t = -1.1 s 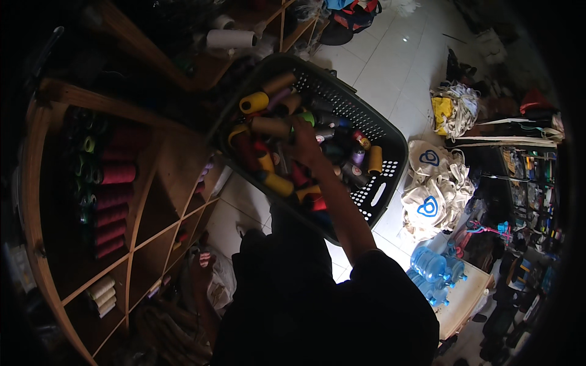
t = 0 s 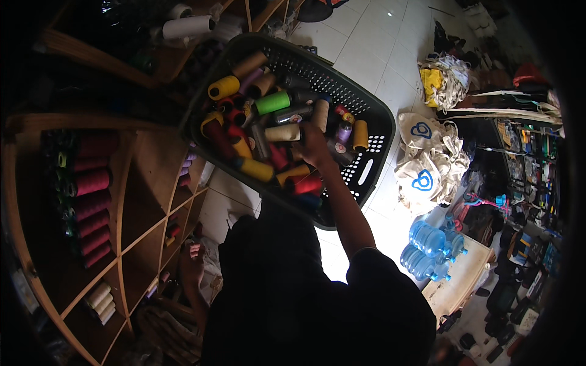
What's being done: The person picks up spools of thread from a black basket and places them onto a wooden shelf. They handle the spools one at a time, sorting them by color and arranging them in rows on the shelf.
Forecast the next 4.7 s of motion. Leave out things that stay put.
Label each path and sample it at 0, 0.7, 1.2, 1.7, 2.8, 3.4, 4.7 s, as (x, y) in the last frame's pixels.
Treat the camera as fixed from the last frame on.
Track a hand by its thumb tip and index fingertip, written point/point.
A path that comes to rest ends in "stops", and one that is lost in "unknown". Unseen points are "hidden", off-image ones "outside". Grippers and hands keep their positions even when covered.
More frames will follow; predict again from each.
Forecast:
cream thread spool: (282, 134) (280, 146) (206, 189) (218, 184) (298, 140) (288, 139) (247, 144)
tan thread spool: (320, 114) (320, 114) (320, 114) (320, 114) (322, 160) (325, 129) hidden
light brown thread spool: hidden (314, 149) (302, 150) (312, 140) hidden hidden (280, 133)
left hand: (202, 248)/(199, 246) (222, 203)/(219, 191) (213, 194)/(205, 181) (228, 189)/(221, 179) (301, 141)/(292, 140) (291, 153)/(277, 140) (253, 162)/(245, 153)
right hand: (296, 145)/(299, 128) (283, 166)/(286, 148) (306, 158)/(305, 137) (311, 140)/(316, 131) (299, 168)/(311, 149) (312, 125)/(335, 122) (263, 72)/(267, 61)

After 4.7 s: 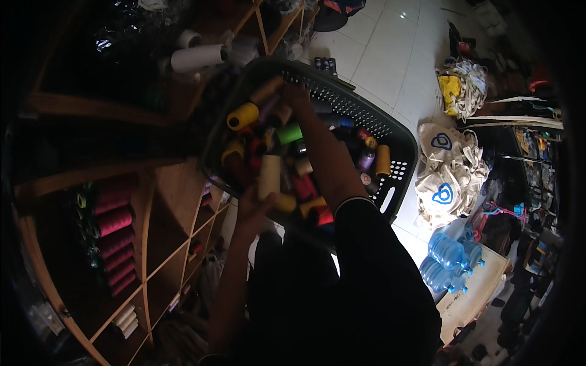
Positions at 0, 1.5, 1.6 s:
cream thread spool: (269, 177) (301, 149) (300, 149)
light brown thread spool: (303, 166) (315, 161) (315, 161)
left hand: (276, 196)/(267, 184) (299, 163)/(289, 143) (298, 163)/(288, 144)
right hand: (282, 93)/(287, 80) (347, 171)/(338, 173) (346, 173)/(336, 174)

